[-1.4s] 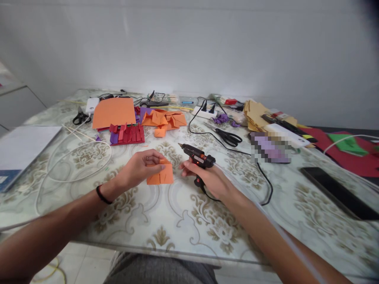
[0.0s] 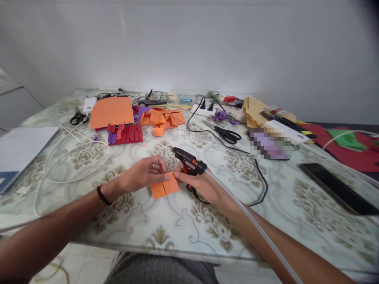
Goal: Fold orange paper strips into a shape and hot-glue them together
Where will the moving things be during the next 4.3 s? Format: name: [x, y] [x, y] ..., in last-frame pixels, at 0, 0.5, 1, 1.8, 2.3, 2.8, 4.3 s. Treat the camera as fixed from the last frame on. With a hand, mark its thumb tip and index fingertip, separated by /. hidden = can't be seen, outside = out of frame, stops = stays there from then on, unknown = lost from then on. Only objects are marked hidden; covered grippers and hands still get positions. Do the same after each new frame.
left hand: [172, 179]/[163, 172] [172, 178]/[168, 174] [172, 180]/[167, 186] [170, 184]/[163, 188] stops
right hand: [174, 172]/[177, 177] [171, 174]/[176, 175] [170, 177]/[175, 174] [172, 175]/[177, 172] [171, 176]/[177, 172] [170, 179]/[176, 172] [171, 174]/[178, 171]

